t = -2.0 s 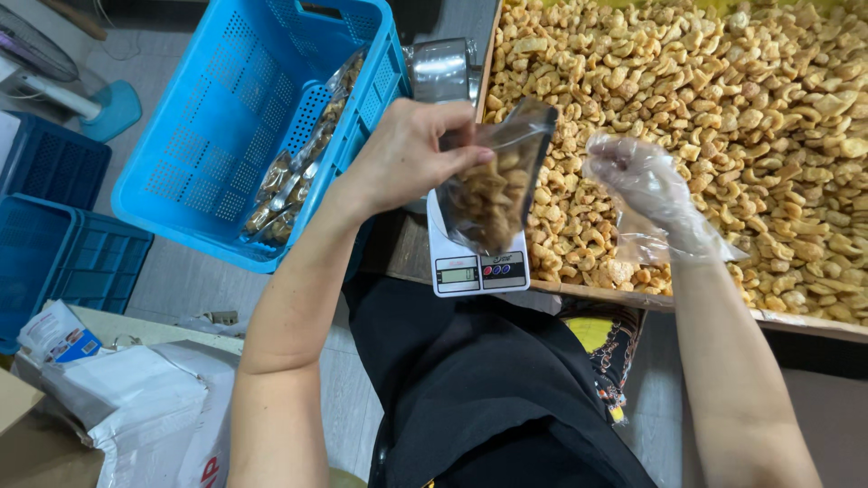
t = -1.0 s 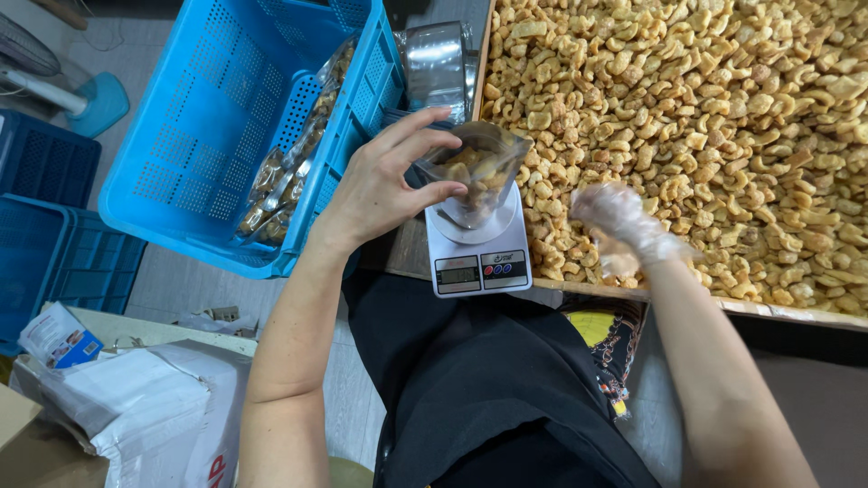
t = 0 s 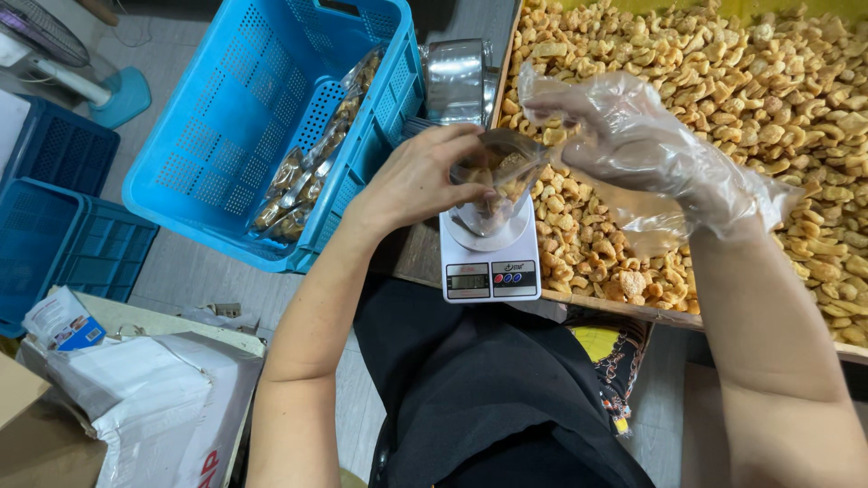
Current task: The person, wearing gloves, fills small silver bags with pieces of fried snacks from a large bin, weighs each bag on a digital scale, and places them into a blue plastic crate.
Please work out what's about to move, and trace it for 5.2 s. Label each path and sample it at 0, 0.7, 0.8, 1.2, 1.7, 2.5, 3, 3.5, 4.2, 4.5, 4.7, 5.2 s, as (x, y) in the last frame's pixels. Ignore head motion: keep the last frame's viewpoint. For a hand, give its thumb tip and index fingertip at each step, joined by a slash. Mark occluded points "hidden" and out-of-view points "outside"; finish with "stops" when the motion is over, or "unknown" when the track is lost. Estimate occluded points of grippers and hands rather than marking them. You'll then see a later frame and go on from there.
clear and silver snack pouch: (494, 184) (521, 318) (523, 324) (524, 324) (516, 324) (504, 318) (294, 117) (283, 100) (332, 153) (305, 116) (305, 116) hidden
left hand: (488, 196)/(476, 165) (513, 248)/(495, 247) (517, 258)/(496, 259) (501, 260)/(514, 214) (533, 250)/(522, 239) (483, 254)/(490, 254) (309, 86)/(324, 51) (276, 107)/(276, 84) (332, 158)/(320, 152) (315, 104)/(304, 91) (447, 108)/(448, 87) (695, 162)/(704, 145)
right hand: (564, 153)/(535, 98) (540, 248)/(538, 226) (533, 253)/(534, 234) (567, 254)/(576, 232) (550, 251)/(562, 258) (543, 242)/(544, 248) (365, 70)/(348, 52) (303, 91)/(299, 80) (346, 134)/(324, 117) (425, 84)/(405, 68) (570, 139)/(566, 123) (789, 195)/(779, 184)

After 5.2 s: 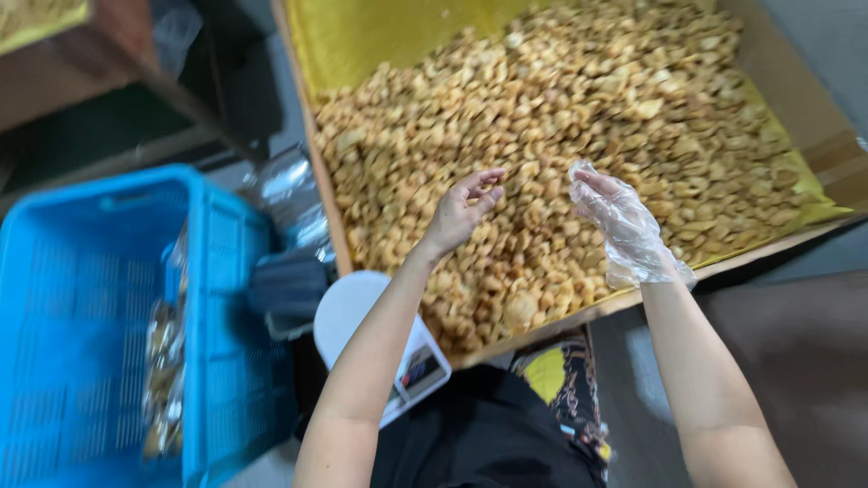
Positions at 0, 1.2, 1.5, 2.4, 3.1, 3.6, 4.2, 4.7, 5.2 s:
heap of fried snack pieces: (542, 156) (545, 194) (552, 176) (537, 193) (528, 192) (515, 207) (525, 207) (542, 194) (554, 168)
left hand: (501, 192)/(502, 172) (593, 101)/(589, 93) (591, 121)/(588, 113) (609, 65)/(608, 65) (593, 13)/(594, 12) (564, 30)/(566, 27) (572, 28)/(574, 24) (573, 29)/(577, 20) (563, 54)/(566, 50)
right hand: (581, 189)/(574, 175) (592, 117)/(606, 102) (598, 122)/(595, 117) (609, 104)/(630, 87) (616, 4)/outside (577, 15)/(587, 8) (591, 69)/(602, 82) (586, 105)/(580, 118) (551, 182)/(531, 164)

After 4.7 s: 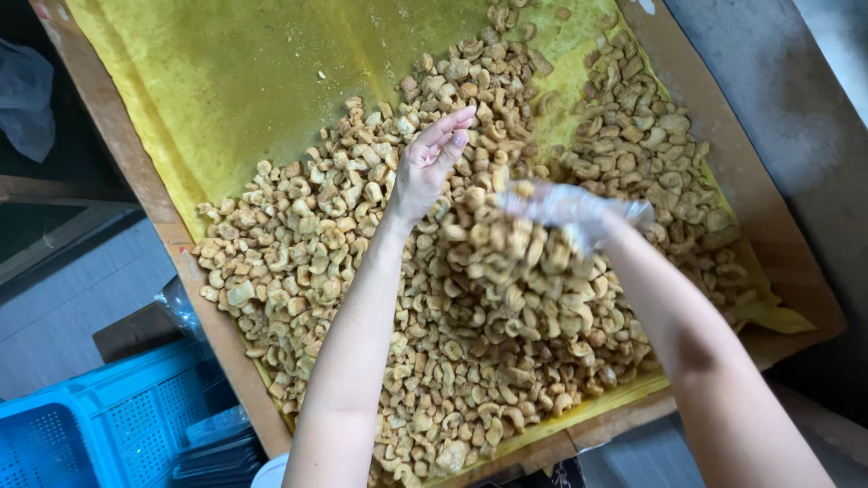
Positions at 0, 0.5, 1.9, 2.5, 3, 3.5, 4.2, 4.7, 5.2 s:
heap of fried snack pieces: (475, 258) (476, 259) (461, 289) (453, 284) (464, 274) (460, 279) (461, 284) (453, 302) (446, 309)
left hand: (462, 137)/(470, 108) (453, 176)/(462, 147) (406, 190)/(414, 169) (379, 261)/(390, 232) (447, 299)/(452, 271) (478, 269)/(483, 249) (449, 270)/(460, 252) (402, 312)/(412, 292) (359, 329)/(369, 307)
right hand: (498, 206)/(503, 181) (459, 337)/(436, 311) (454, 176)/(456, 167) (430, 337)/(419, 308) (459, 345)/(448, 318) (564, 77)/(565, 45) (563, 191)/(576, 175) (512, 256)/(509, 229) (381, 369)/(385, 324)

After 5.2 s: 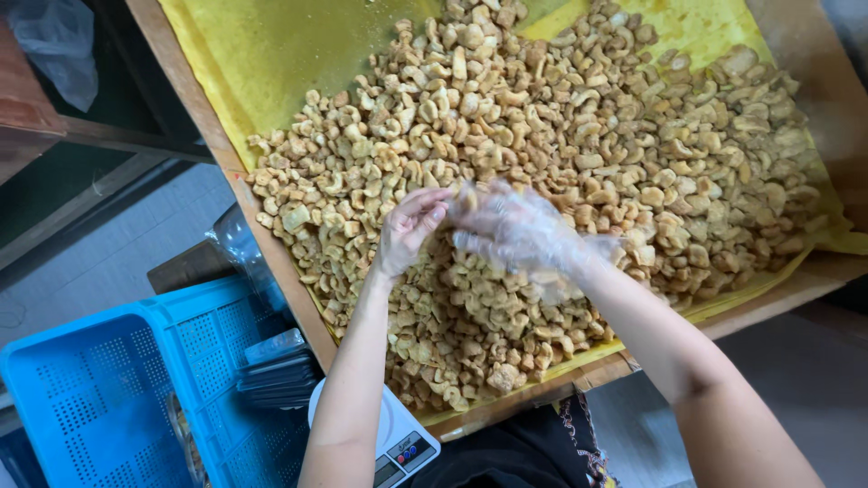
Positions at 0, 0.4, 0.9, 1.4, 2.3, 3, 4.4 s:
heap of fried snack pieces: (515, 197) (487, 198) (480, 188) (482, 189) (545, 224) (545, 208) (581, 237)
left hand: (439, 211)/(447, 194) (409, 202)/(414, 183) (390, 184)/(393, 167) (403, 187)/(407, 170) (482, 254)/(491, 230) (564, 196)/(575, 179) (529, 243)/(542, 221)
right hand: (463, 239)/(461, 210) (482, 35)/(476, 7) (432, 41)/(423, 21) (462, 137)/(452, 131) (503, 349)/(475, 320) (734, 110)/(746, 87) (668, 247)/(662, 238)

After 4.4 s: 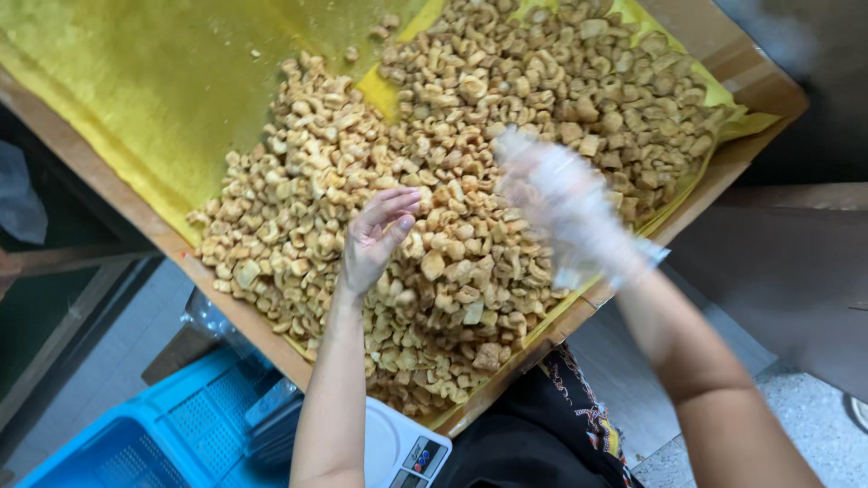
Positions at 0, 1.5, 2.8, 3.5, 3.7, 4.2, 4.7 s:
heap of fried snack pieces: (454, 197) (437, 191) (424, 203) (409, 193) (414, 202) (406, 207) (415, 212)
left hand: (410, 219)/(415, 196) (370, 237)/(370, 221) (356, 205)/(358, 191) (331, 222)/(333, 208) (337, 186)/(340, 172) (344, 171)/(348, 158) (342, 191)/(346, 177)
right hand: (528, 175)/(524, 170) (406, 258)/(388, 236) (408, 187)/(396, 168) outside outside (408, 27)/(407, 6) (395, 117)/(388, 111)

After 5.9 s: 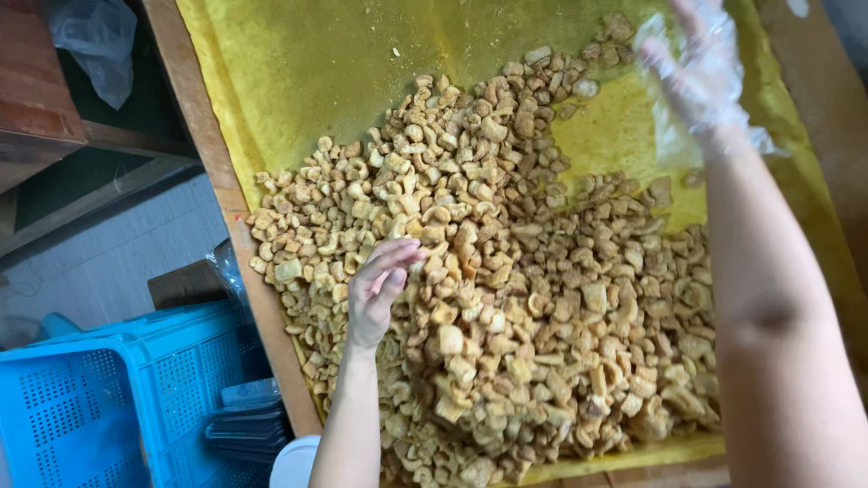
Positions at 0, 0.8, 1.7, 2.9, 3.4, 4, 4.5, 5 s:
heap of fried snack pieces: (488, 278) (481, 243) (466, 345) (459, 385) (457, 451) (472, 420) (472, 392) (421, 434)
left hand: (401, 272)/(412, 250) (409, 230)/(416, 211) (379, 326)/(392, 299) (387, 415)/(398, 392) (364, 483)/(378, 454) outside/(386, 481) outside/(339, 482) (242, 409)/(216, 413)
right hand: (639, 51)/outside (465, 107)/(473, 90) (452, 356)/(447, 310) (492, 366)/(502, 331) (439, 445)/(439, 413) (482, 453)/(444, 431) (473, 410)/(453, 395) (392, 449)/(393, 418)

